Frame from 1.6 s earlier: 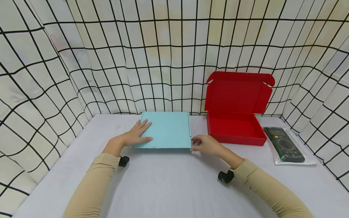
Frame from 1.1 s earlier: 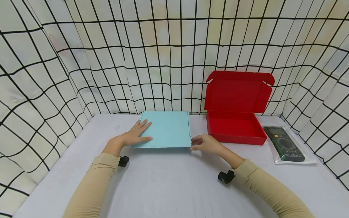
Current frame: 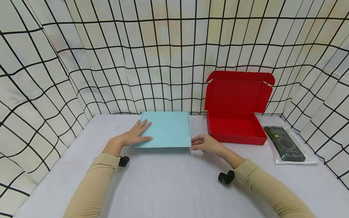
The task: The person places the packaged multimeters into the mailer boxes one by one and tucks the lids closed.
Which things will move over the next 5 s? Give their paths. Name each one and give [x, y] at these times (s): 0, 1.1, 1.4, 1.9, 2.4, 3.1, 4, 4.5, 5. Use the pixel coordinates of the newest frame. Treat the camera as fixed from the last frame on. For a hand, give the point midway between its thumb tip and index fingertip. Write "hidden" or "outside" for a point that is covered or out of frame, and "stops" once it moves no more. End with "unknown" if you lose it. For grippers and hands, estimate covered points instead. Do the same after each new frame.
left hand: [145, 129] [145, 130] [144, 131] [142, 132] [142, 128] [137, 130] [129, 139] stops
right hand: [184, 145] [181, 137] stops

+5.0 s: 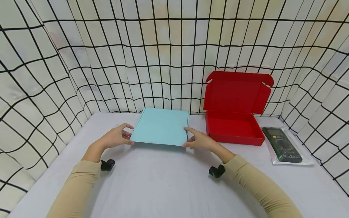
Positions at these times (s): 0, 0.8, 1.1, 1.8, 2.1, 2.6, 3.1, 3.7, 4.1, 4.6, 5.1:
left hand: [128, 136] [129, 135] [128, 135] [128, 134] [129, 133] [134, 131] [144, 130] [144, 131] [146, 131] stops

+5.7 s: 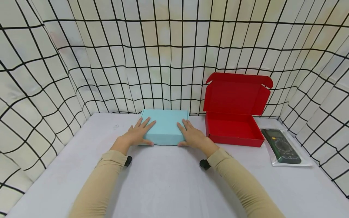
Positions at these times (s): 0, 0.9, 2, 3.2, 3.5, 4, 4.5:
right hand: [171, 134] [169, 133] [170, 132] [173, 131] [178, 128] [194, 119] [223, 114]

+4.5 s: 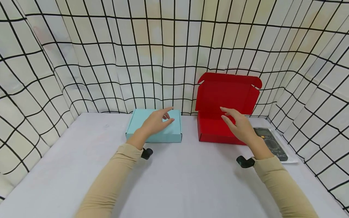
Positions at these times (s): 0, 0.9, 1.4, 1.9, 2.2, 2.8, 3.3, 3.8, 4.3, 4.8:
multimeter in plastic bag: [272, 144] [272, 144] [272, 144] [272, 144] [270, 145] [270, 144] [271, 144] [277, 142] [277, 138] [265, 130]
left hand: [168, 114] [190, 118] [193, 119] [196, 123] stops
right hand: [215, 113] [249, 118] [252, 123] [253, 133] [251, 134] [251, 133] [253, 133] [259, 130] [258, 126] [248, 121]

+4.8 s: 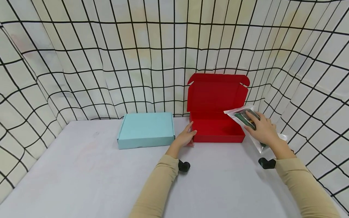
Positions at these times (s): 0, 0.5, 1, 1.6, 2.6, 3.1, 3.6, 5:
multimeter in plastic bag: [253, 127] [245, 125] [235, 123] [228, 122] [223, 119] [221, 118] [216, 120] [211, 128]
right hand: [238, 119] [230, 119] [219, 121] [213, 122] [208, 125] [208, 124] [204, 125] [199, 130]

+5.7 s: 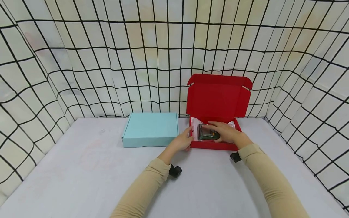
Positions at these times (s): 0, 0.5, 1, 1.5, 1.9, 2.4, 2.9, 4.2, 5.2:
left hand: [186, 132] [187, 132] [187, 132] [186, 125] [180, 114] [179, 107] [181, 103] [184, 110] [185, 112]
right hand: [202, 134] [201, 135] [201, 134] [208, 128] [224, 118] [240, 107] [239, 104] [237, 110] [239, 118]

